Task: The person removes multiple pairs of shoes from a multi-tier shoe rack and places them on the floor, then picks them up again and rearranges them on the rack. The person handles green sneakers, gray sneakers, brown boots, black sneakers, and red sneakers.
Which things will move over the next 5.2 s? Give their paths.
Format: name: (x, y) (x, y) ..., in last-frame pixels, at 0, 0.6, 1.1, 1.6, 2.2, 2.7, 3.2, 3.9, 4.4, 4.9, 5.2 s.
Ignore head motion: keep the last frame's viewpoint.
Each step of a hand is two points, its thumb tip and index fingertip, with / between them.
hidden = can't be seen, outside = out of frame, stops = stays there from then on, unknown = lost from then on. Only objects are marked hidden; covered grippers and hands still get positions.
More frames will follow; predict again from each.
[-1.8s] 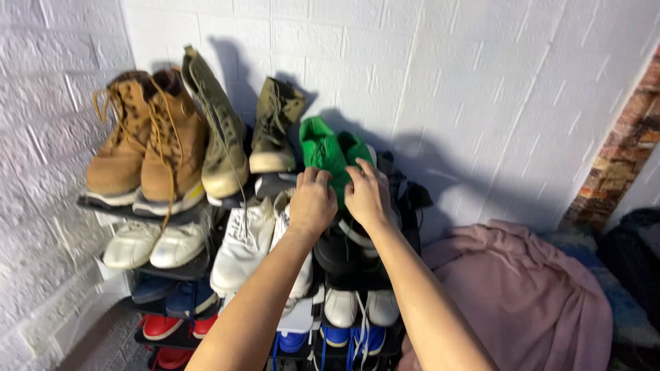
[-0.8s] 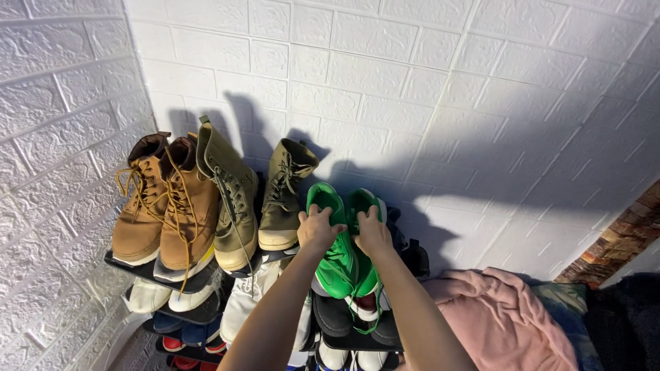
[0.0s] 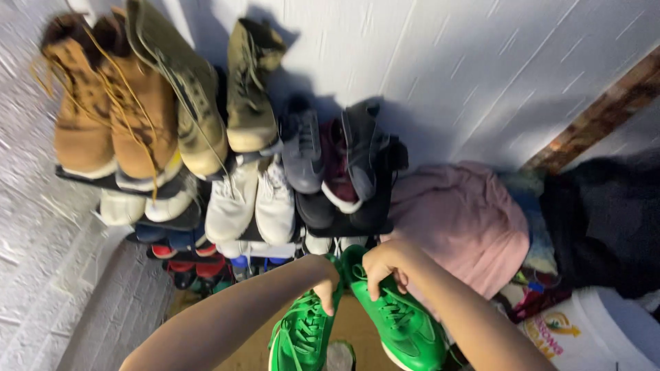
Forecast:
green sneaker: (304, 325) (291, 343) stops
green sneaker: (397, 314) (326, 343) (314, 336) stops
green and white packet: hidden hidden (338, 358) (334, 365) (340, 318) (321, 272) (339, 278) (330, 277) stops
gray sneaker: (302, 146) (302, 146) (302, 146) (302, 146) (302, 146) (302, 146) (302, 146) (302, 146) (302, 146) (284, 92) (287, 101)
gray sneaker: (360, 147) (360, 147) (360, 147) (360, 147) (360, 147) (360, 147) (360, 147) (360, 147) (359, 120) (354, 114) (352, 119)
left hand: (330, 316)/(324, 298) (299, 341)/(293, 329) (299, 338)/(294, 329) (298, 337)/(294, 331) (311, 326)/(309, 319) (305, 301)/(305, 295) (321, 298)/(320, 284) (306, 205)/(307, 195) (304, 167)/(306, 149) (301, 173)/(300, 141) (300, 175)/(300, 148)
right hand: (378, 300)/(385, 291) (321, 340)/(328, 332) (311, 336)/(316, 327) (340, 341)/(340, 322) (344, 304)/(339, 301) (330, 261)/(333, 260) (348, 288)/(347, 267) (366, 200)/(358, 194) (370, 131)/(362, 119) (348, 107)/(378, 57) (343, 96)/(361, 79)

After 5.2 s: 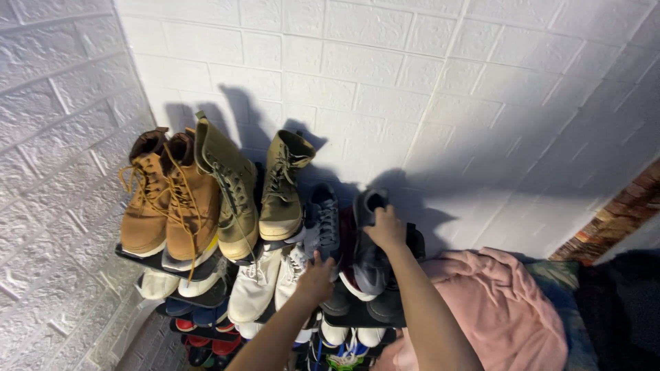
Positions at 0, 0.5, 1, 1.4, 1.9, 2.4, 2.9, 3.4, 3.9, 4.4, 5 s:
gray sneaker: (323, 227) (325, 234) (328, 236) (330, 265) (327, 266) (348, 295) outside outside outside outside outside
gray sneaker: (370, 242) (358, 260) (363, 260) (367, 266) (369, 268) (400, 297) outside outside outside outside outside
left hand: (330, 286)/(331, 264) (335, 222)/(331, 195) (340, 220)/(332, 200) (335, 233)/(338, 233) (337, 254)/(328, 230) (359, 270)/(344, 257) outside outside outside outside outside
right hand: (364, 229)/(377, 215) (353, 261)/(353, 225) (358, 262)/(364, 234) (366, 255)/(368, 243) (364, 262)/(371, 237) (393, 273)/(400, 272) outside outside outside outside outside/(445, 363)

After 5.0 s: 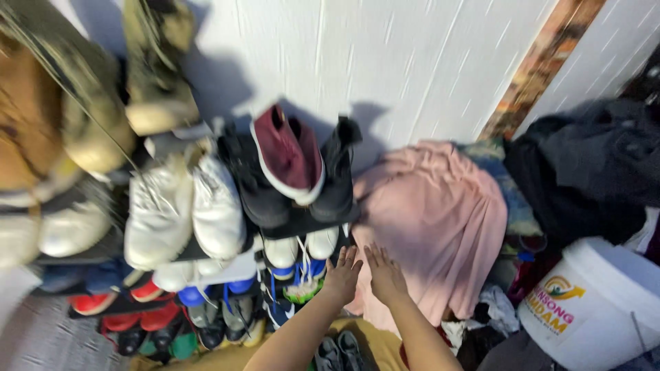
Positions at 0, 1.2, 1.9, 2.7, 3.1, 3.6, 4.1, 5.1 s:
olive green boot: (72, 93) (72, 93) (72, 93) (72, 93) (72, 93) (72, 93) (97, 101) (330, 170)
olive green boot: (160, 64) (138, 66) (136, 50) outside (95, 48) (154, 79) (228, 26) (400, 175)
left hand: (350, 284)/(359, 260) outside outside (53, 63)/(40, 29) (122, 44)/outside outside (34, 53)/outside (330, 107)/(346, 91)
right hand: (379, 279)/(367, 246) (115, 45)/(110, 31) (127, 14)/outside outside outside (137, 6)/outside outside (423, 140)/(424, 147)

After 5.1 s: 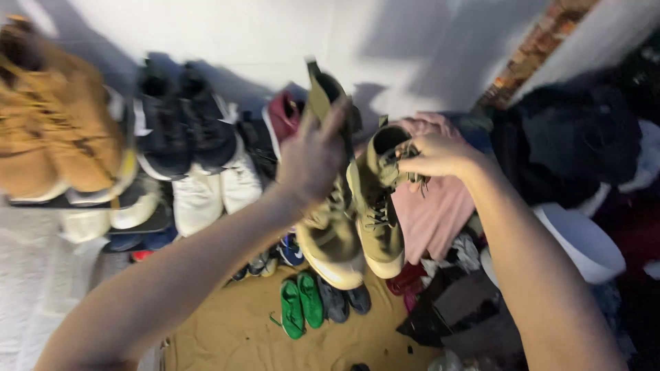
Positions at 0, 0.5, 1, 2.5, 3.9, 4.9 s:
olive green boot: (328, 191) (382, 281) (380, 285) (390, 295) stops
olive green boot: (379, 201) (407, 288) (398, 285) stops
black Nike sneaker: (160, 122) (160, 122) (160, 122) (160, 122) (160, 122) (111, 130)
black Nike sneaker: (207, 118) (207, 118) (207, 118) (207, 118) (207, 118) (161, 116)
left hand: (329, 154)/(342, 139) (386, 264)/(387, 260) (384, 272)/(382, 263) (367, 239)/(375, 216) (138, 141)/(139, 133) outside
right hand: (403, 169)/(406, 169) (406, 271)/(403, 258) (400, 278)/(397, 269) (377, 224)/(368, 199) (200, 131)/(193, 136) outside

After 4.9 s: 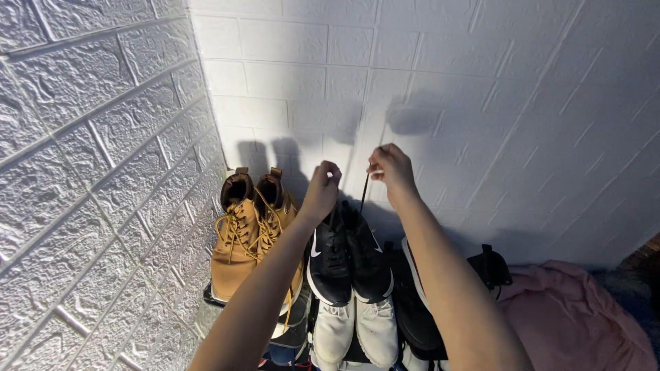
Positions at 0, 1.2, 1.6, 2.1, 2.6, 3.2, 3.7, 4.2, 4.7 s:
black Nike sneaker: (329, 258) (336, 250) (329, 241) (357, 264) outside outside outside outside outside
black Nike sneaker: (367, 256) (373, 258) (368, 248) (468, 279) (550, 369) outside outside outside outside
left hand: (338, 173)/(337, 171) (326, 227)/(326, 230) (342, 235)/(328, 199) (370, 248)/(364, 238) (495, 354)/(468, 317) outside outside outside outside
right hand: (376, 153)/(373, 160) (352, 220)/(350, 212) (359, 240)/(362, 219) (470, 255)/(470, 250) (559, 352)/(533, 315) outside outside outside outside

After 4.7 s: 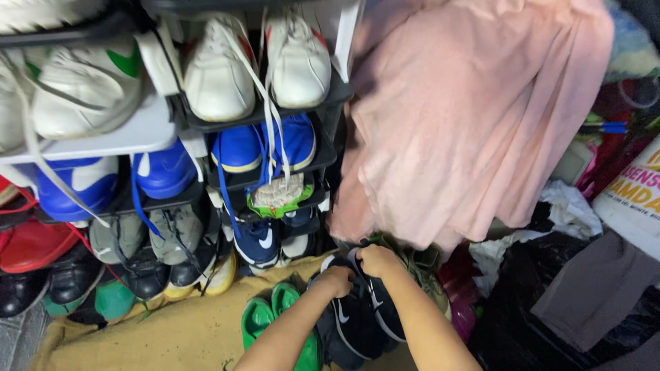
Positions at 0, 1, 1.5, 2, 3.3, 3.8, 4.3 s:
black Nike sneaker: (348, 314) hidden hidden hidden hidden (348, 296) (348, 296)
black Nike sneaker: (384, 297) hidden hidden hidden hidden (385, 276) (385, 276)
left hand: (349, 287)/(353, 279) outside unknown
right hand: (364, 264)/(356, 258) outside unknown

